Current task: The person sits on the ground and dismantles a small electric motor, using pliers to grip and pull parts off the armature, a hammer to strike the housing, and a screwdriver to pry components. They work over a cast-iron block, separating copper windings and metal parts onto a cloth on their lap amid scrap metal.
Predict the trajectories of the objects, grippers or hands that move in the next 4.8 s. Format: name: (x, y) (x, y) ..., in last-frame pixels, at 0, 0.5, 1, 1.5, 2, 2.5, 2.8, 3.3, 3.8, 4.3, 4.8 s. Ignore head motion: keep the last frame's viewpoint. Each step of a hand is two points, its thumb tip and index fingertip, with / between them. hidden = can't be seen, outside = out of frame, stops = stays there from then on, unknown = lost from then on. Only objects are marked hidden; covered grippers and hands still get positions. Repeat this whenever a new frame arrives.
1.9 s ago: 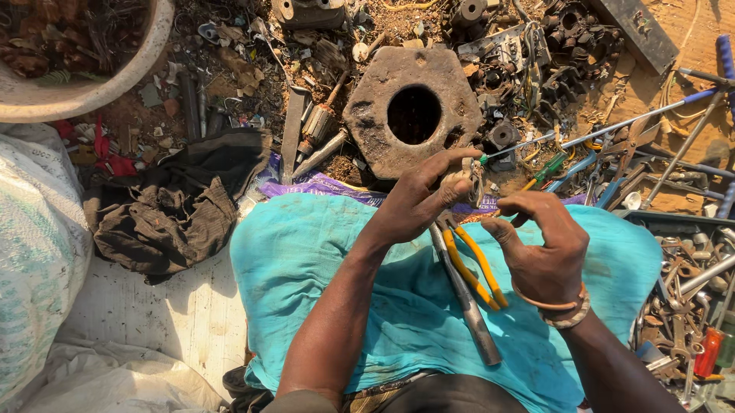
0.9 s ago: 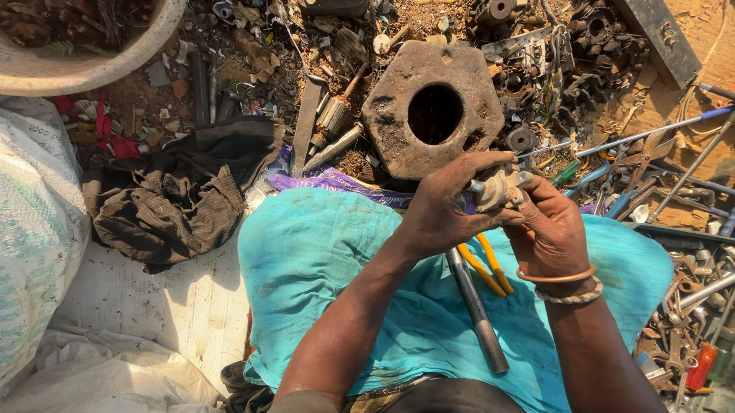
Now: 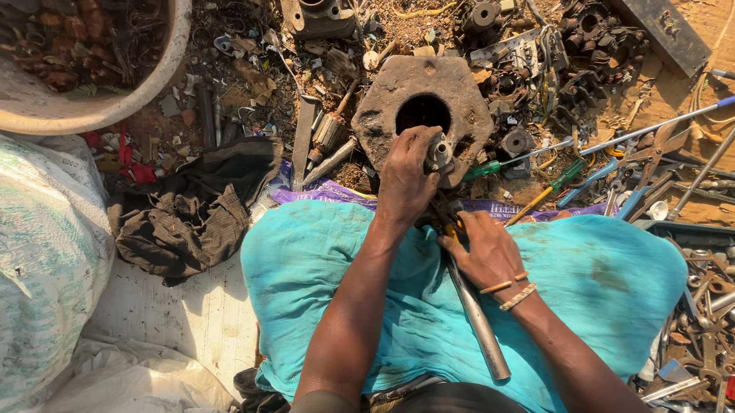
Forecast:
small grey metal motor housing: (439, 153) (450, 171) (454, 175) (478, 157) (468, 151) (478, 156) (472, 155) (479, 157) (480, 158) (480, 158) (484, 151)
yellow-handled pliers: (452, 224) (577, 210) (621, 188) stops
steel-handled hammer: (471, 304) (471, 304) (467, 296) (485, 302) (518, 239) (557, 229) (522, 226) (535, 239) (486, 292) (475, 291) (475, 291)
green-handled screwdriver: (503, 163) (503, 163) (503, 163) (503, 163) (503, 163) (503, 163) (503, 163) (503, 163) (503, 163) (503, 163) (539, 150)
left hand: (437, 175)/(438, 129) (466, 195)/(466, 154) (473, 200)/(464, 157) (487, 182)/(476, 136) (488, 180)/(482, 134) (484, 183)/(477, 136) (481, 185)/(477, 136) (484, 183)/(477, 135) (432, 184)/(398, 155) (484, 188)/(475, 156) (512, 176)/(499, 118)
right hand: (444, 240)/(461, 212) (572, 232)/(588, 204) (462, 313)/(475, 275) (473, 277)/(465, 263) (506, 251)/(531, 210) (545, 255)/(581, 213) (525, 245)/(554, 206) (527, 253)/(537, 228) (484, 321)/(492, 285) (553, 222)/(542, 197) (565, 173)/(556, 130)

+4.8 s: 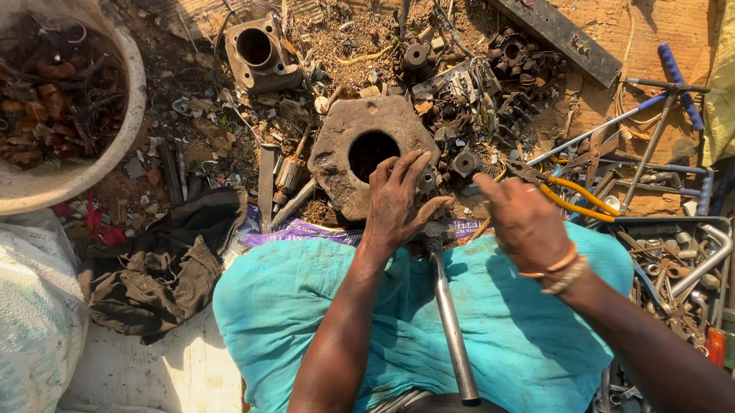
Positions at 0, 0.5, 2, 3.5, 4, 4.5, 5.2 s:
small grey metal motor housing: (427, 179) (428, 180) (418, 174) (411, 187) (419, 179) (422, 187) (413, 185)
steel-handled hammer: (449, 310) (449, 310) (449, 310) (449, 310) (449, 310) (458, 299) (467, 244)
green-handled screwdriver: (456, 209) (465, 156) (368, 121) (596, 243) (576, 181) (443, 231) (443, 231)
left hand: (448, 202)/(426, 153) (438, 188)/(434, 154) (415, 185)/(392, 152) (421, 202)/(407, 157) (426, 198)/(416, 151) (414, 210)/(426, 163) (413, 216)/(407, 166)
right hand: (487, 196)/(469, 161) (500, 167)/(519, 150) (481, 148)/(449, 134) (568, 262)/(575, 238) (524, 233)/(544, 207) (443, 283)/(430, 276) (454, 270)/(477, 233)

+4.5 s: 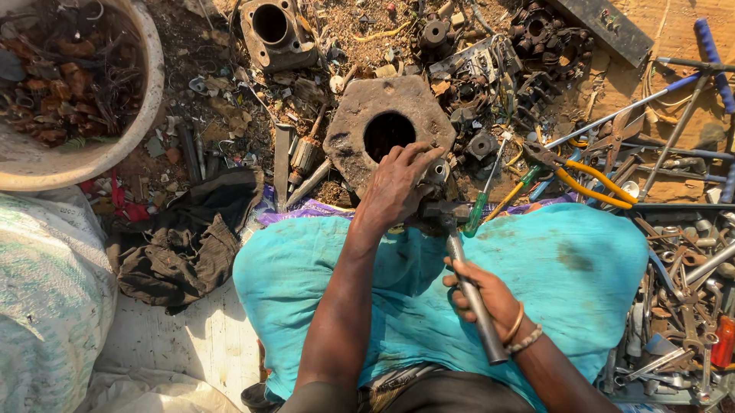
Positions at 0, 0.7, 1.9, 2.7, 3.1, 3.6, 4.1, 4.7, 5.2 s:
small grey metal motor housing: (438, 171) (424, 170) (411, 167) (423, 171) (431, 169) (434, 165) (395, 185) (389, 185) (384, 187)
steel-handled hammer: (469, 281) (483, 228) (500, 230) (488, 224) (464, 292) (442, 292) stops
green-handled screwdriver: (483, 197) (483, 197) (483, 197) (483, 197) (483, 197) (468, 180) (482, 200) (396, 211) (367, 219)
left hand: (429, 194)/(443, 148) (428, 199)/(423, 150) (416, 198)/(395, 154) (421, 199)/(399, 128) (427, 192)/(416, 144) (450, 189)/(414, 156) (397, 205)/(384, 169) (389, 204)/(378, 166) (385, 207)/(369, 164)
right hand: (456, 266)/(443, 259) (468, 254)/(492, 219) (476, 257)/(506, 224) (465, 246)/(471, 228) (455, 272)/(443, 269) (449, 190)/(488, 175) (495, 202)/(498, 176) (474, 217)/(472, 195) (461, 223)/(460, 194)

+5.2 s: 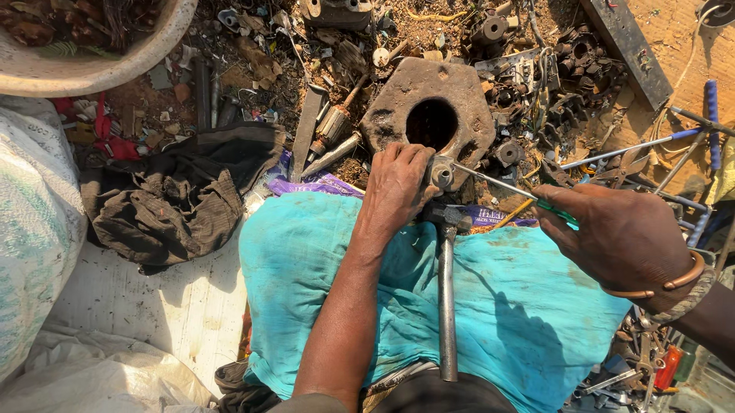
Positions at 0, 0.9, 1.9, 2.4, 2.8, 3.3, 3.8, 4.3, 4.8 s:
small grey metal motor housing: (441, 173) (431, 170) (422, 176) (422, 166) (430, 183) (443, 177) (445, 172) (440, 167) (450, 158)
green-handled screwdriver: (531, 198) (464, 170) (451, 187) (448, 157) (507, 261) (515, 236) (509, 215) (489, 193) (507, 171)
left hand: (436, 194)/(431, 146) (422, 188)/(422, 152) (416, 194)/(413, 154) (415, 185)/(413, 150) (426, 218)/(437, 165) (449, 200)/(462, 167) (451, 189)/(464, 174) (447, 170)/(446, 150) (449, 144)/(444, 145)
right hand: (536, 223)/(535, 194) (500, 189)/(519, 190) (484, 198)/(500, 177) (531, 210)/(491, 175) (545, 265)/(545, 234) (531, 249)/(534, 219) (527, 233)/(529, 205) (530, 221)/(524, 200) (532, 198)/(538, 191)

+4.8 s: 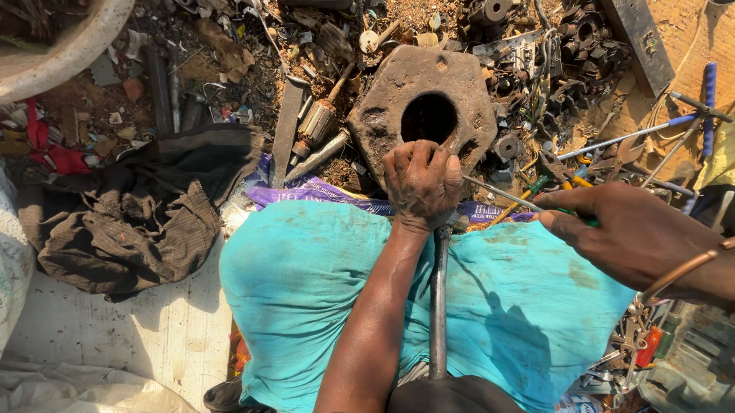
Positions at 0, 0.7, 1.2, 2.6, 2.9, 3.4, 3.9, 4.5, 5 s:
small grey metal motor housing: (456, 173) (467, 163) (468, 162) (481, 223) (485, 225) (477, 219) (472, 221) (467, 217) (465, 217)
green-handled screwdriver: (537, 208) (549, 197) (541, 191) (600, 283) (582, 257) (580, 254) (606, 316) (579, 282) (581, 282)
left hand: (458, 157)/(449, 154) (467, 135)/(465, 137) (468, 141)/(465, 141) (511, 219)/(497, 198) (525, 253)/(501, 204) (505, 247)/(510, 198) (490, 252)/(512, 227) (495, 239)/(504, 221) (496, 234)/(503, 219)
right hand: (551, 220)/(553, 206) (565, 208)/(559, 205) (577, 227)/(551, 194) (618, 299)/(641, 275) (611, 268)/(641, 253) (609, 263)/(635, 240) (622, 318)/(631, 289) (592, 293)/(614, 257) (622, 287)/(599, 269)

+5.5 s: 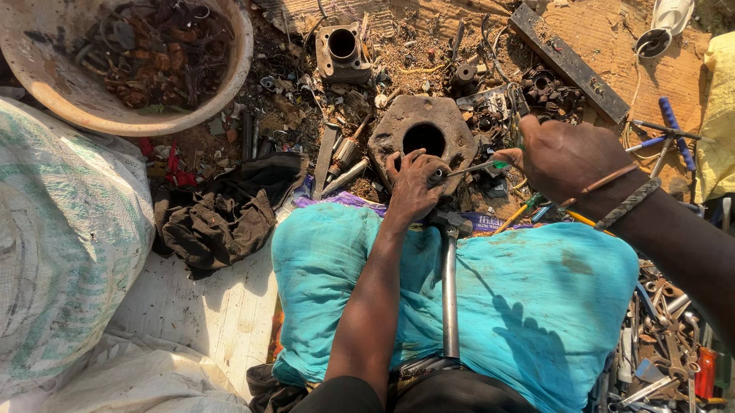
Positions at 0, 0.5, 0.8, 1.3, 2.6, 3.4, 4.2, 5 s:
small grey metal motor housing: (438, 174) (436, 174) (434, 175) (434, 174) (437, 170) (421, 184) (441, 169) (442, 176)
steel-handled hammer: (450, 287) (450, 287) (450, 287) (450, 287) (450, 287) (450, 287) (450, 287) (467, 277)
green-handled screwdriver: (490, 164) (482, 161) (483, 160) (493, 154) (524, 149) (486, 216) (558, 189) (558, 189)
left hand: (455, 182)/(459, 163) (454, 181)/(456, 162) (455, 181)/(453, 164) (454, 182)/(453, 163) (465, 169)/(458, 163) outside (460, 171)/(434, 147) (453, 190)/(434, 157)
right hand: (504, 165)/(517, 149) (495, 169)/(490, 145) (487, 161)/(484, 137) (463, 154)/(483, 131) (509, 151)/(507, 143) (488, 223)/(480, 224) (469, 268)/(476, 261) (461, 225)/(451, 229)

